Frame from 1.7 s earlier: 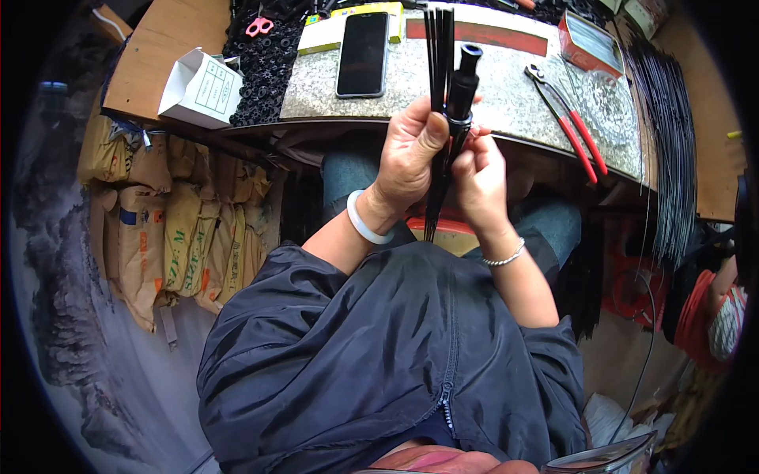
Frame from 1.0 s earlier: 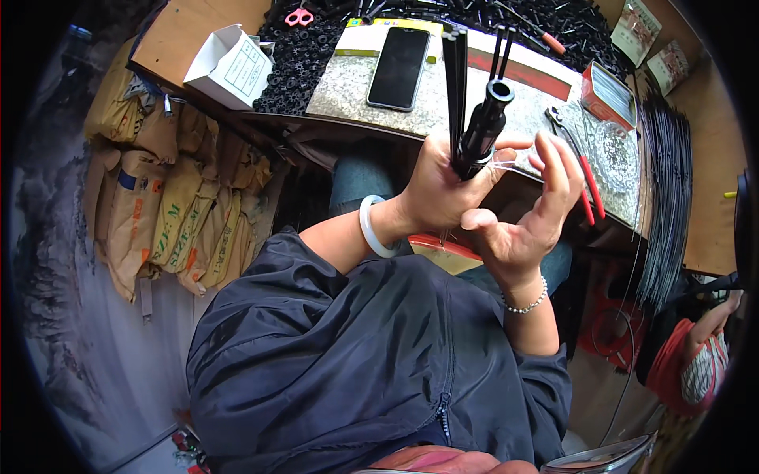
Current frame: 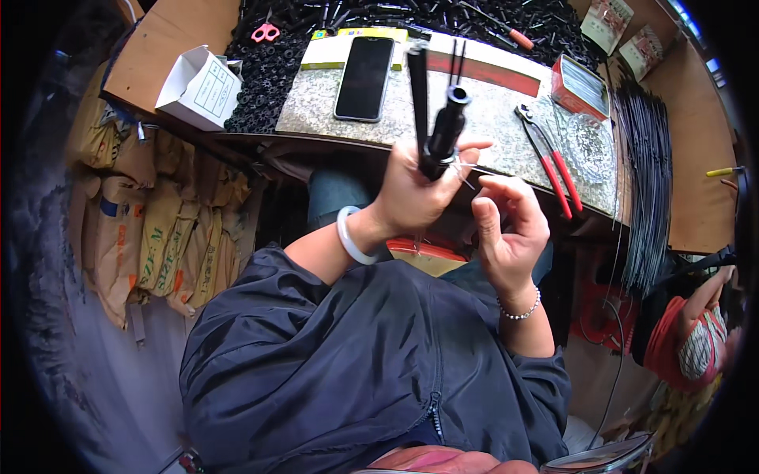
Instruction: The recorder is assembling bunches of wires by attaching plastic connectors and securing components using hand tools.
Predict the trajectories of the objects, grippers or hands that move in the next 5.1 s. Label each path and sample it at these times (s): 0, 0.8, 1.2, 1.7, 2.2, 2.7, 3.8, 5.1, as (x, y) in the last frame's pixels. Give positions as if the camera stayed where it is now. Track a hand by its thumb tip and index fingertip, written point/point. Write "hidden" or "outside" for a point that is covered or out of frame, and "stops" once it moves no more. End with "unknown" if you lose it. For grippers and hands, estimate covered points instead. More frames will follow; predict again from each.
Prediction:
bundle of black wire ribs with plastic sleeve: (433, 164) (426, 170) (422, 147) (422, 139) (423, 138) (439, 136) (441, 157) (453, 167)
red-handled cutting pliers: (547, 156) (547, 156) (542, 147) (541, 145) (551, 162) (528, 208) (504, 216) (512, 220)
left hand: (474, 155)/(488, 142) (468, 166)/(483, 150) (465, 139)/(483, 130) (466, 131)/(479, 123) (465, 133)/(479, 124) (477, 128)/(487, 117) (486, 151)/(505, 140) (484, 166)/(508, 153)
right hand: (473, 197)/(481, 188) (475, 186)/(468, 200) (541, 181)/(554, 184) (539, 177)/(560, 180) (543, 209)/(549, 207) (536, 248)/(554, 220) (511, 275)/(518, 244) (528, 258)/(540, 270)

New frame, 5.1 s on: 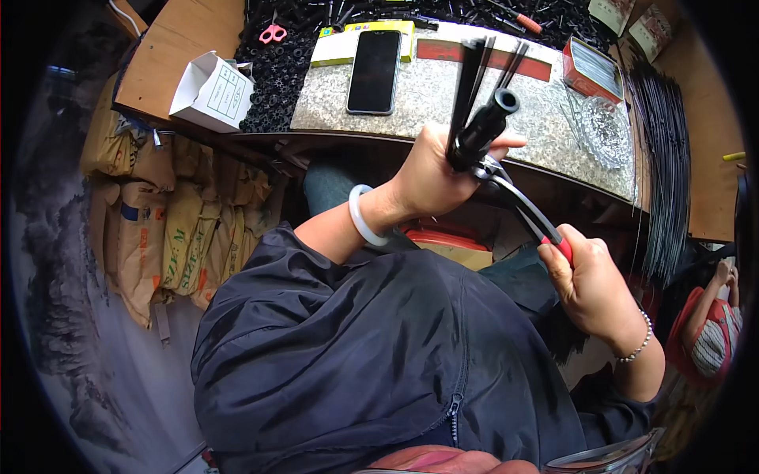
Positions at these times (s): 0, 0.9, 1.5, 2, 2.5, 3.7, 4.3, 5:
bundle of black wire ribs with plastic sleeve: (464, 156) (448, 132) (484, 161) (493, 171) (490, 166) (465, 134) (472, 157) (468, 157)
red-handled cutting pliers: (525, 209) (564, 192) (584, 133) (568, 137) (573, 140) (540, 177) (533, 211) (531, 209)
left hand: (495, 154)/(519, 140) (497, 130)/(506, 132) (528, 159)/(531, 159) (520, 186)/(537, 151) (518, 187)/(538, 169) (496, 128)/(507, 118) (513, 155)/(521, 146) (509, 158)/(520, 146)
right hand: (543, 246)/(556, 259) (566, 238)/(575, 216) (501, 187)/(528, 143) (501, 184)/(512, 175) (499, 179)/(509, 164) (556, 217)/(573, 205) (522, 260)/(550, 214) (528, 256)/(543, 219)

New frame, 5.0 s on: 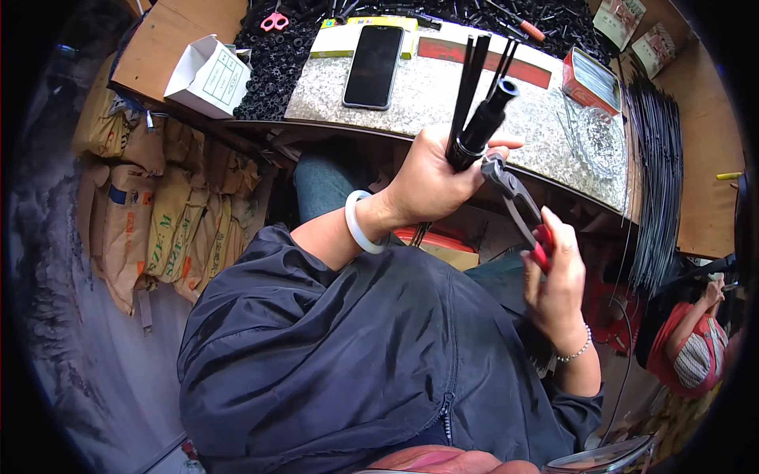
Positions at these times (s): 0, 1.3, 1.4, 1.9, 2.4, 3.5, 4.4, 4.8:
bundle of black wire ribs with plastic sleeve: (463, 155) (465, 149) (443, 140) (463, 145) (487, 160) (486, 169) (451, 128) (460, 142)
red-handled cutting pliers: (522, 211) (525, 203) (574, 153) (599, 130) (499, 238) (474, 253) (547, 135) (521, 203)
left hand: (504, 159)/(515, 148) (499, 150)/(512, 139) (490, 139)/(503, 128) (508, 142)/(521, 127) (525, 176)/(530, 157) (530, 198)/(536, 155) (496, 126)/(509, 120) (496, 141)/(510, 129)
right hand: (516, 258)/(534, 222) (515, 229)/(515, 244) (575, 178)/(577, 181) (611, 152)/(618, 153) (511, 175)/(528, 164) (494, 180)/(517, 167) (531, 186)/(529, 154) (522, 242)/(510, 222)

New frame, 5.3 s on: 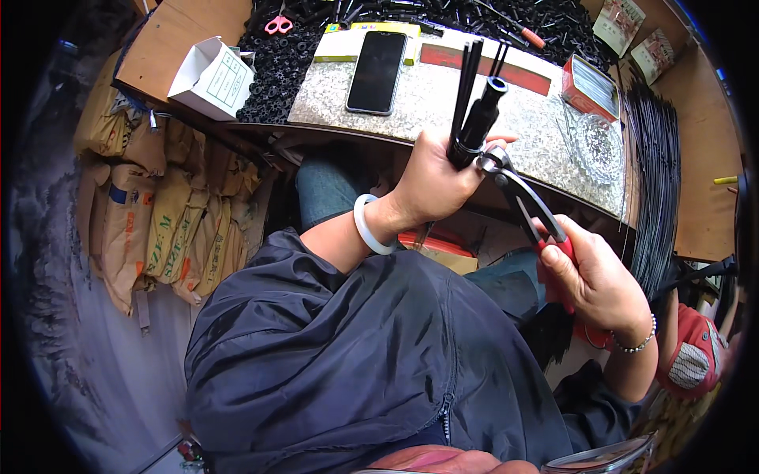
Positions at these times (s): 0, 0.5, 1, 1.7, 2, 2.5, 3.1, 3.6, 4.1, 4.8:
bundle of black wire ribs with plastic sleeve: (463, 154) (460, 145) (407, 104) (529, 253) (538, 252) (510, 210) (506, 212) (504, 205) (502, 204) (510, 211)
red-handled cutting pliers: (531, 209) (520, 201) (537, 156) (551, 167) stops
small black plastic cap connector: hidden hidden hidden hidden hidden hidden (579, 108) (587, 135) (575, 154) (571, 158)
left hand: (495, 155)/(509, 139) (498, 146)/(512, 134) (451, 75)/(479, 65) (462, 179)/(491, 214) (352, 123)/(352, 120) (275, 89)/(270, 85) (568, 101)/(589, 86) (574, 123)/(595, 114) (566, 177)/(588, 139) (557, 186)/(576, 145)
right hand: (540, 249)/(531, 234) (523, 237)/(526, 236) (540, 191)/(553, 167) (610, 317)/(587, 260) (511, 235)/(500, 241) (491, 209)/(500, 211) (496, 216)/(490, 205) (497, 209)/(488, 196) (496, 208)/(485, 196) (496, 213)/(481, 202)

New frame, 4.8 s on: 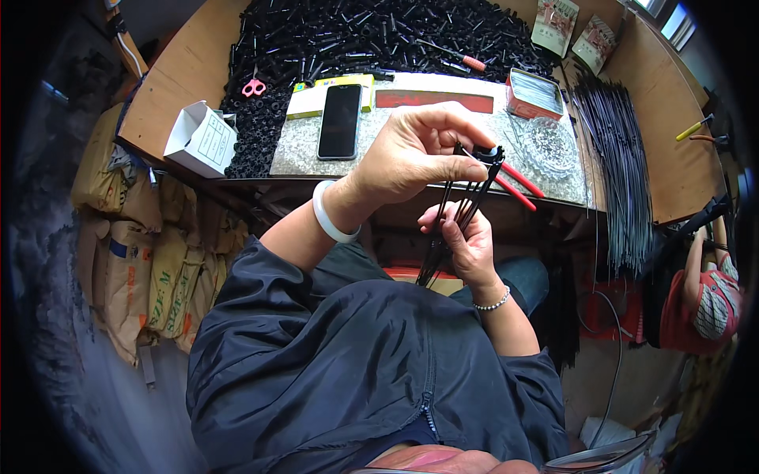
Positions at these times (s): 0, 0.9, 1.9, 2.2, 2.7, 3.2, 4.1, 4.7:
bundle of black wire ribs with plastic sleeve: (454, 213) (452, 218) (464, 214) (459, 219) (454, 225) (457, 222) (456, 234) (458, 236)
small black plastic cap connector: (485, 153) (481, 162) (491, 153) (485, 158) (477, 166) (479, 164) (483, 187) (489, 180)
left hand: (479, 178)/(489, 142) (473, 181)/(484, 154) (477, 178)/(484, 91) (476, 175)/(496, 135) (477, 190)/(496, 159) (480, 193)/(494, 155) (482, 211)/(500, 176) (484, 200)/(510, 155)
right hand: (448, 221)/(437, 216) (463, 224)/(451, 203) (467, 209)/(464, 206) (461, 203)/(465, 202) (471, 211)/(477, 195) (466, 253)/(504, 170) (464, 220)/(478, 206) (470, 215)/(484, 211)

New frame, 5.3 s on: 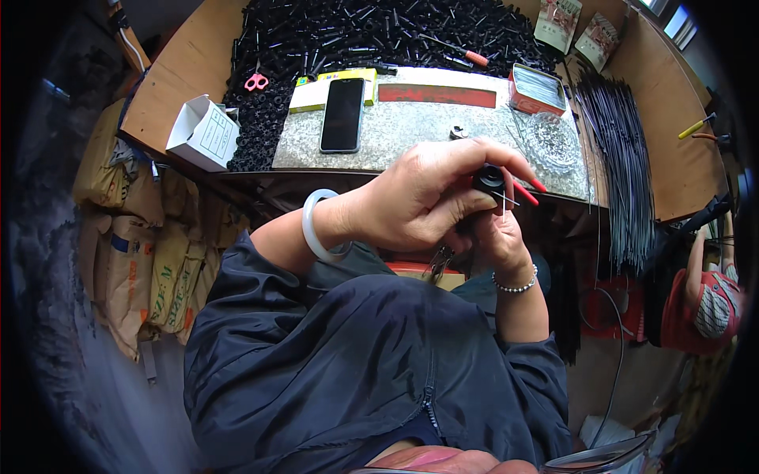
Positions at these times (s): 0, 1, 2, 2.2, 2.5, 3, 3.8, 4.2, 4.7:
bundle of black wire ribs with plastic sleeve: (465, 223) (464, 216) (465, 200) (461, 205) (460, 208) (456, 211) (467, 197) stops
small black plastic cap connector: (490, 179) (486, 167) (479, 154) (474, 157) (477, 158) (476, 157) (484, 143) (492, 150) (484, 156)
left hand: (477, 197)/(520, 169) (477, 184)/(515, 148) (477, 168)/(497, 136) (473, 173)/(495, 147) (474, 175)/(497, 151) (474, 175)/(494, 150) (494, 165)/(504, 108) (487, 160)/(506, 103) (508, 191)/(512, 108)
right hand: (492, 209)/(453, 216) (478, 205)/(445, 207) (462, 196)/(474, 172) (468, 204)/(485, 188) (470, 203)/(482, 189) (469, 202)/(479, 188) (455, 188)/(461, 167) (456, 191)/(462, 170) (458, 207)/(447, 184)

